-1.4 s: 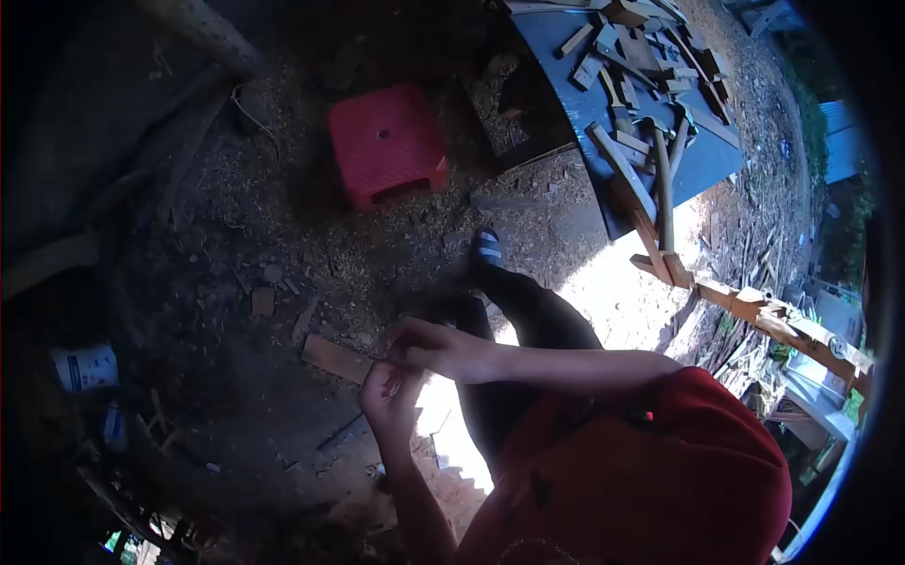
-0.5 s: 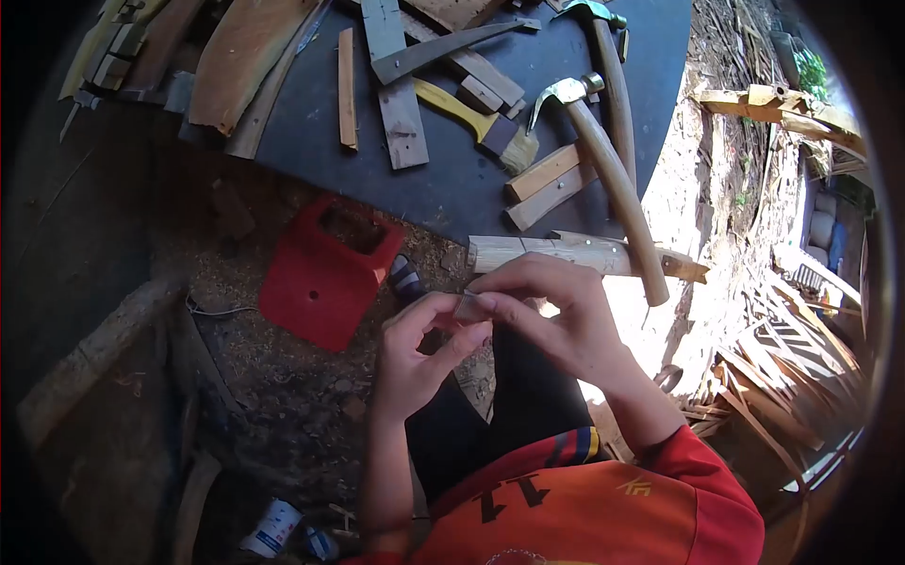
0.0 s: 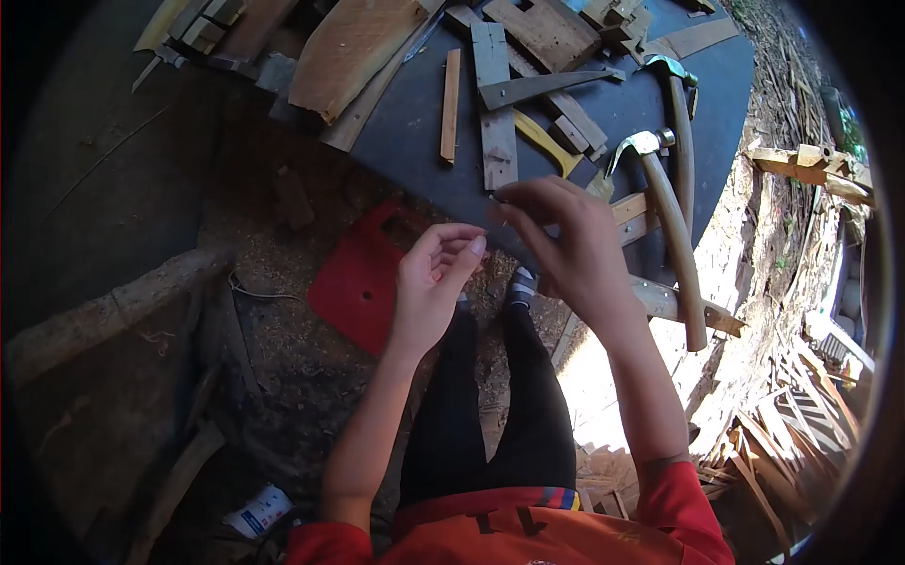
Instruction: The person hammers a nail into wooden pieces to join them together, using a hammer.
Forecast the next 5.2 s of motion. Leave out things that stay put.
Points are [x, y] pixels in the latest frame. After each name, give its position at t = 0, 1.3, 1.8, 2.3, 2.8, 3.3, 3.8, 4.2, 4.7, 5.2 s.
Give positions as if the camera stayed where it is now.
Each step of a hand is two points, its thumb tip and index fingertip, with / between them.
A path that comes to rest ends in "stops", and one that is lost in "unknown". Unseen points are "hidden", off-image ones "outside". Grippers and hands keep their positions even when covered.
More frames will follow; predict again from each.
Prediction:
dark tapered wooden strip with nail: [544, 85] [526, 152] [545, 191] [565, 225] [553, 234] [553, 212] [564, 204] [537, 223] [539, 234] [537, 223]
flat grey wooden plank: [495, 110] [489, 111] [510, 156] [531, 180] [520, 181] [512, 156] [538, 146] [524, 169] [509, 178] [507, 180]
small shiny square piece: [496, 213] [395, 114] stops
left hand: [481, 245]/[480, 236] [499, 223]/[499, 240] [513, 266]/[517, 275] [468, 271]/[511, 318] [458, 277]/[498, 321] [454, 271]/[514, 306] [507, 266]/[539, 290] [493, 255]/[524, 285] [445, 298]/[518, 318] [474, 331]/[475, 296]
right hand: [509, 217]/[508, 202] [525, 193]/[529, 132] [528, 253]/[556, 201] [527, 309]/[526, 270] [507, 314]/[537, 284] [520, 277]/[528, 241] [540, 258]/[546, 241] [524, 260]/[524, 267] [515, 296]/[508, 283] [504, 292]/[491, 291]

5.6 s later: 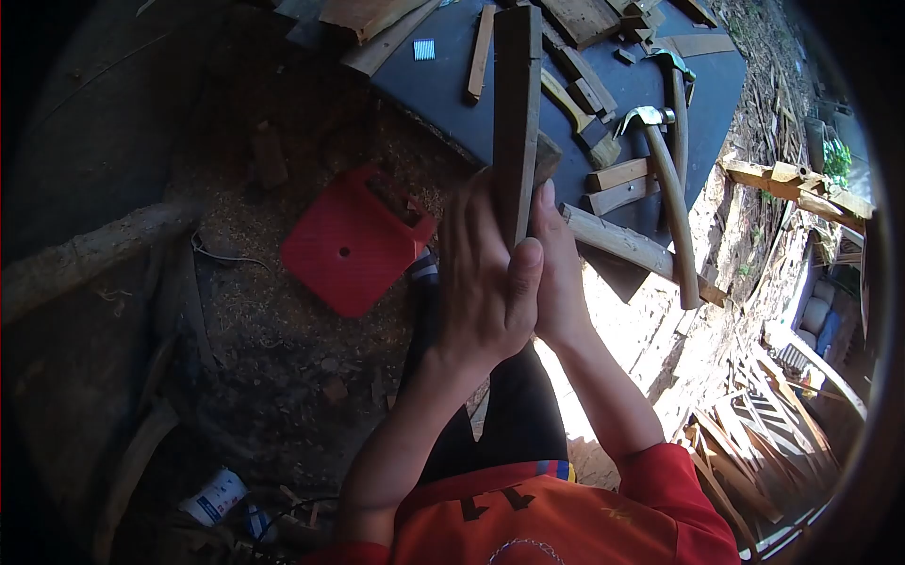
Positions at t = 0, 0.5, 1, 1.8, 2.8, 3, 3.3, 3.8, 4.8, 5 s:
claw hammer with labelled wooden handle: [672, 195] [672, 195] [672, 195] [672, 195] [672, 195] [672, 195] [671, 185] [673, 149] [605, 265] [606, 281]
dark tapered wooden strip with nail: [546, 162] [513, 184] [451, 230] [510, 275] [564, 189] [547, 173] [536, 138] [527, 146] [563, 201] [567, 212]
flat grey wooden plank: [516, 127] [485, 140] [410, 169] [287, 260] [517, 78] stops
left hand: [539, 247]/[505, 168] [504, 219]/[492, 202] [436, 221]/[432, 215] [296, 288]/[314, 290] [546, 125]/[525, 114] [563, 164]/[574, 172] [544, 148]/[555, 159] [516, 151]/[542, 163] [555, 216]/[555, 172] [559, 229]/[555, 186]
right hand: [549, 185]/[486, 183] [512, 207]/[511, 218] [465, 290]/[468, 299] [527, 310]/[536, 346] [548, 258]/[535, 254] [530, 285]/[533, 263] [696, 193]/[714, 186] [679, 162]/[691, 153] [629, 293]/[647, 277] [630, 310]/[646, 291]

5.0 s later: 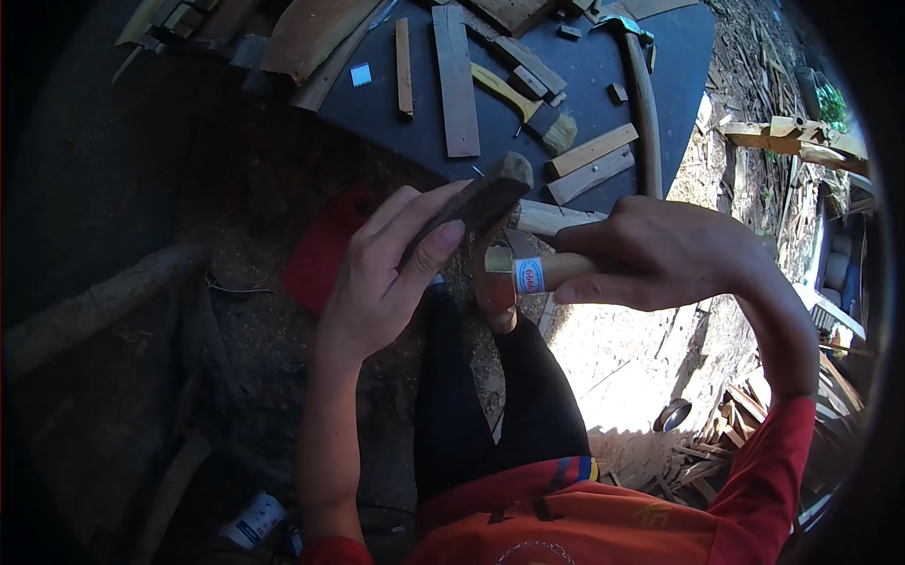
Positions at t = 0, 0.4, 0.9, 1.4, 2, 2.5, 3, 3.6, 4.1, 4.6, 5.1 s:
claw hammer with labelled wooden handle: [568, 271] [553, 271] [572, 231] [538, 307] [526, 280] [533, 299] [539, 300] [534, 305] [523, 251] [527, 302] [535, 295]
dark tapered wooden strip with nail: [474, 209] [471, 215] [434, 246] [447, 232] [414, 233] [419, 261] [422, 284] [415, 289] [392, 271] [405, 234] [426, 248]
left hand: [458, 229]/[464, 185] [452, 239]/[459, 203] [418, 258]/[455, 235] [415, 257]/[451, 222] [375, 247]/[426, 214] [402, 210]/[490, 278] [351, 248]/[513, 306] [431, 343]/[493, 318] [439, 297]/[475, 272] [369, 238]/[437, 212] [393, 272]/[433, 237]
right hand: [560, 301]/[597, 276] [564, 297]/[601, 279] [582, 259]/[598, 245] [554, 340]/[595, 308] [556, 301]/[595, 269] [550, 319]/[589, 281] [543, 313]/[583, 275] [530, 313]/[566, 277] [499, 268]/[535, 239] [513, 317]/[546, 277] [529, 304]/[570, 267]

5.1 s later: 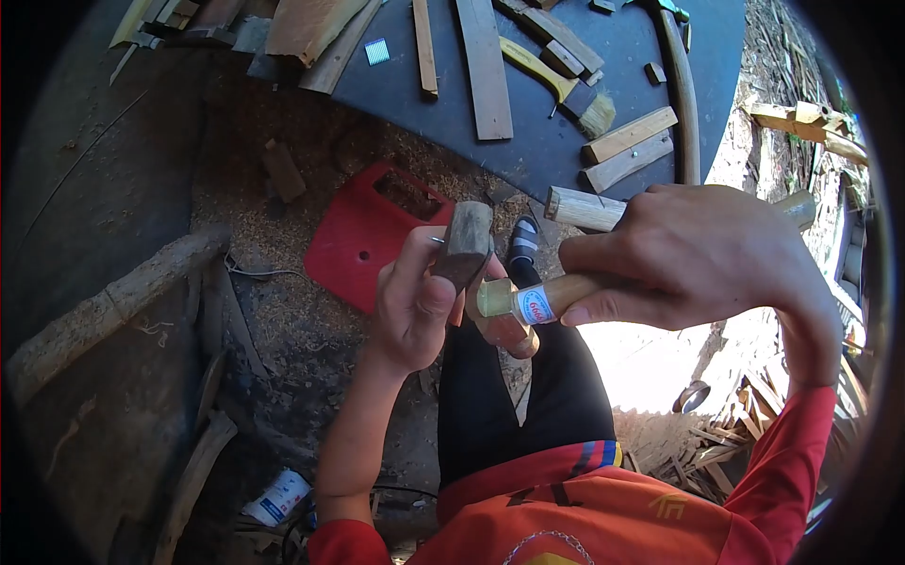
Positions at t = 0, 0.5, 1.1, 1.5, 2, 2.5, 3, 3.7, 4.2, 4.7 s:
claw hammer with labelled wooden handle: [573, 292] [575, 292] [567, 315] [592, 364] hidden hidden hidden hidden hidden hidden
dark tapered wooden strip with nail: [462, 254] [437, 248] [445, 270] [451, 314] hidden hidden hidden hidden hidden hidden
left hand: [429, 288]/[468, 237] [423, 272]/[466, 217] [426, 308]/[454, 245] [429, 372]/[458, 286] unknown
right hand: [577, 321]/[618, 276] [575, 324]/[620, 280] [568, 341]/[618, 301] [591, 410]/[644, 347] unknown

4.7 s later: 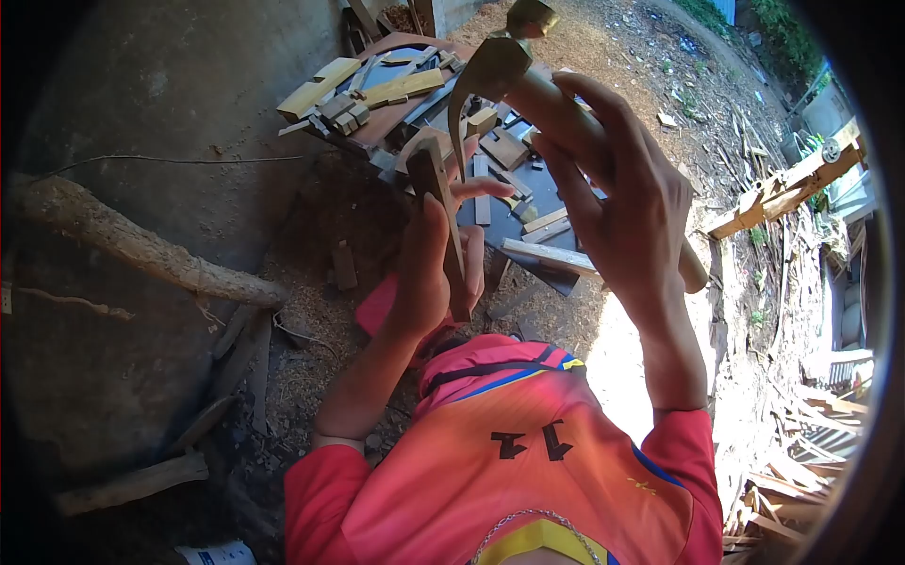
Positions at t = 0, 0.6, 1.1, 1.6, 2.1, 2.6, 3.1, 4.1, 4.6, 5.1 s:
claw hammer with labelled wooden handle: [573, 130] [549, 159] [564, 159] [587, 161] [666, 166] [632, 195] [609, 208] [545, 295] [508, 276] [496, 238]
dark tapered wooden strip with nail: [440, 219] [441, 213] [457, 203] [485, 193] [394, 206] [494, 204] [501, 211] [473, 228] [467, 223] [461, 226]
left hand: [413, 192]/[462, 147] [424, 188]/[469, 156] [449, 204]/[480, 244] [493, 200]/[498, 248] [372, 194]/[406, 240] [486, 186]/[503, 230] [491, 189]/[510, 239] [480, 229]/[470, 232] [466, 228]/[456, 224] [456, 235]/[446, 230]
right hand: [551, 142]/[566, 81] [540, 179]/[536, 120] [555, 179]/[546, 112] [577, 189]/[572, 112] [662, 184]/[652, 140] [623, 220]/[631, 179] [599, 231]/[607, 197] [535, 293]/[542, 290] [491, 282]/[510, 271] [490, 237]/[497, 230]

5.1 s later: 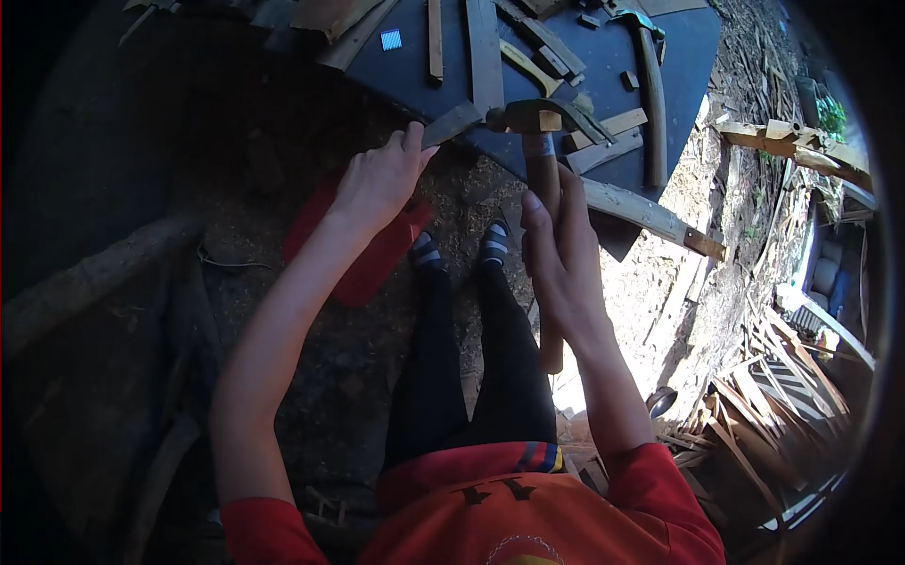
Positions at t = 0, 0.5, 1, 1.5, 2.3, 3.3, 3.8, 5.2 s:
claw hammer with labelled wooden handle: [543, 198] [517, 182] [505, 184] [522, 183] [520, 173] [544, 151] [543, 134] [497, 206]
dark tapered wooden strip with nail: [443, 130] [444, 131] [440, 132] [445, 132] [443, 131] [427, 123] stops
left hand: [431, 150]/[408, 139] [427, 150]/[409, 136] [426, 156]/[408, 142] [427, 158]/[410, 145] [431, 156]/[411, 144] [416, 143]/[390, 141] [416, 144]/[389, 141] [418, 146]/[392, 131]
right hand: [532, 199]/[542, 169] [506, 185]/[523, 152] [493, 197]/[515, 158] [498, 198]/[529, 159] [493, 187]/[515, 152] [511, 163]/[540, 126] [497, 141]/[524, 114] [482, 200]/[502, 176]

